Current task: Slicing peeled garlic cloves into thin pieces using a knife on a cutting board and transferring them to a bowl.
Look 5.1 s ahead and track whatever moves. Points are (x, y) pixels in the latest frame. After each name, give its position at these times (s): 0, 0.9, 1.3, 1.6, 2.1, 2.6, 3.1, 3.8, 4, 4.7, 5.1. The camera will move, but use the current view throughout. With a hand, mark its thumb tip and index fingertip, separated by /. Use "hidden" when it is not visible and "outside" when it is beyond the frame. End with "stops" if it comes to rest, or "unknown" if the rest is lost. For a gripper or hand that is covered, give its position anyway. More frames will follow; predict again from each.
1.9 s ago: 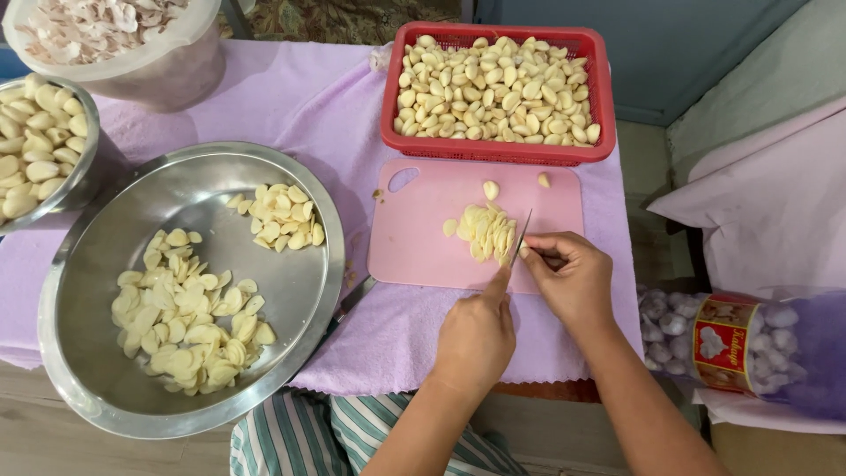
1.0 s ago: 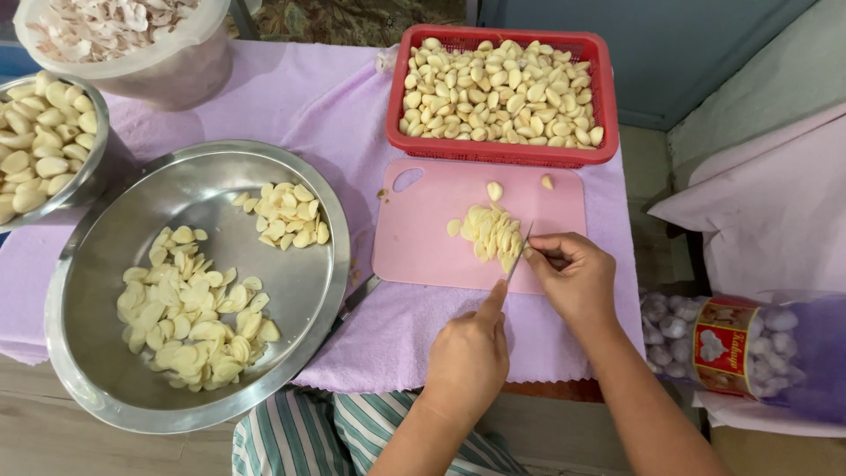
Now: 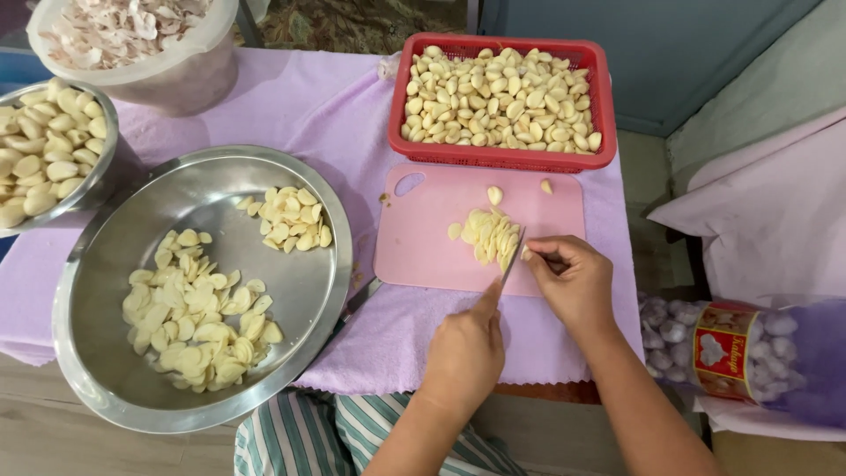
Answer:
small paring knife: (510, 262) (519, 252) (515, 257) (517, 258) (516, 258) (521, 249) (512, 266) (516, 264) (519, 255) (511, 267) (515, 266)

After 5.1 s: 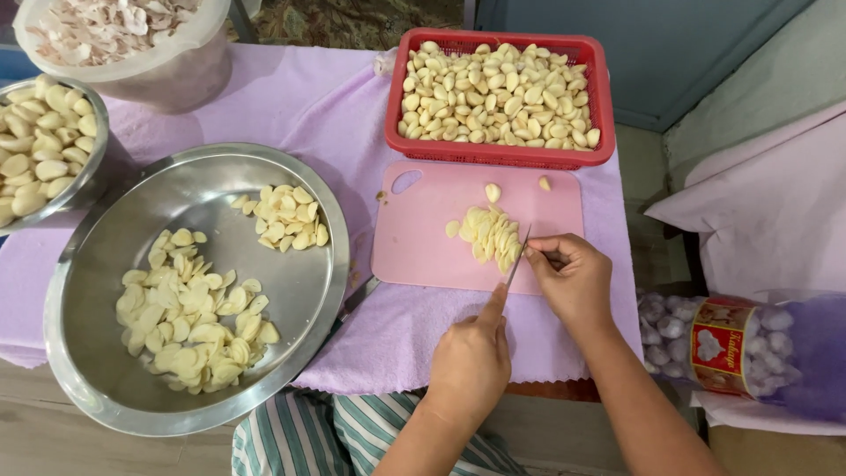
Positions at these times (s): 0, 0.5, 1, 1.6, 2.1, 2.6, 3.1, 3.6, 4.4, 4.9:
small paring knife: (516, 262) (521, 249) (521, 250) (516, 263) (515, 265) (516, 263) (519, 258) (517, 260) (522, 255) (528, 243)
peeled garlic clove piece: (527, 251) (528, 252) (528, 250) (547, 209) (562, 177) stops
peeled garlic clove: (492, 192) (492, 192) (492, 192) (492, 192) (517, 213) (530, 249) stops
left hand: (498, 328)/(500, 286) (507, 313)/(505, 275) (502, 323)/(504, 278) (495, 311)/(501, 280) (497, 310)/(502, 277) (499, 312)/(504, 277) (502, 315)/(503, 276) (502, 324)/(503, 283) (505, 321)/(506, 280) (514, 307)/(514, 272)
right hand: (528, 252)/(530, 243) (529, 252)/(529, 243) (530, 251)/(528, 244) (534, 184)/(533, 174) (514, 220)/(514, 204) (533, 256)/(531, 241) (532, 253)/(532, 242) (530, 252)/(531, 241) (531, 252)/(532, 241) (537, 252)/(534, 240)

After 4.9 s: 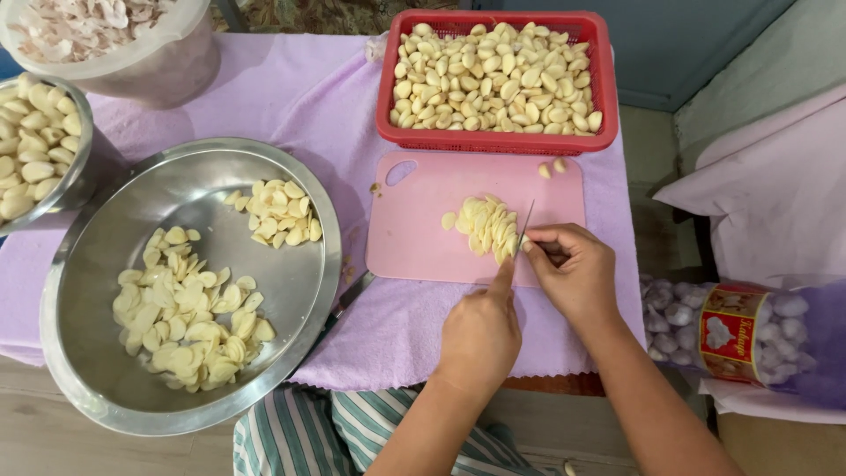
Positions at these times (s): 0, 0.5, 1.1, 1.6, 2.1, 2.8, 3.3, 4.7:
small paring knife: (521, 237) (513, 251) (516, 248) (513, 251) (515, 252) (515, 240) (513, 252) (507, 254)
left hand: (507, 303)/(507, 267) (497, 319)/(496, 277) (500, 317)/(501, 275) (499, 312)/(501, 266) (492, 327)/(496, 280) (501, 310)/(502, 266) (491, 323)/(496, 279) (488, 319)/(492, 273)

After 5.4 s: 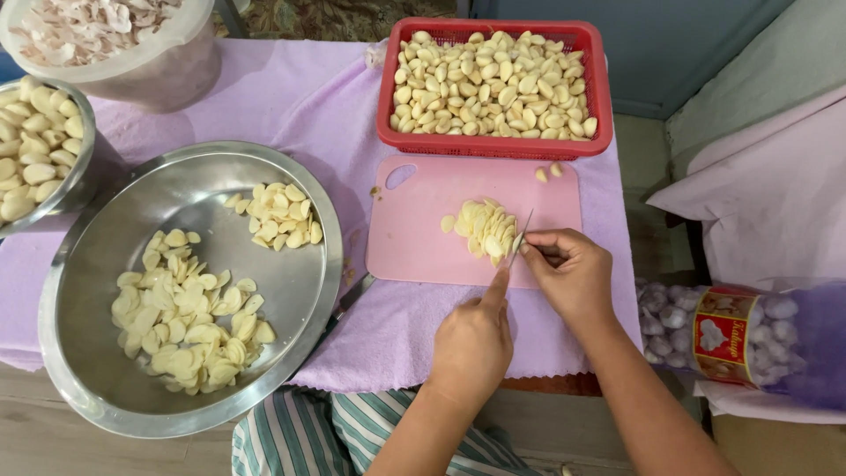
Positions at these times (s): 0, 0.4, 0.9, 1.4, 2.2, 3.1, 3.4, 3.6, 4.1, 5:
left hand: (500, 311)/(504, 265) (503, 306)/(504, 266) (489, 312)/(493, 272) (494, 320)/(496, 279) (503, 312)/(503, 273) (494, 324)/(495, 281) (495, 325)/(497, 282) (498, 322)/(498, 280) (505, 310)/(505, 267) (496, 323)/(497, 280)

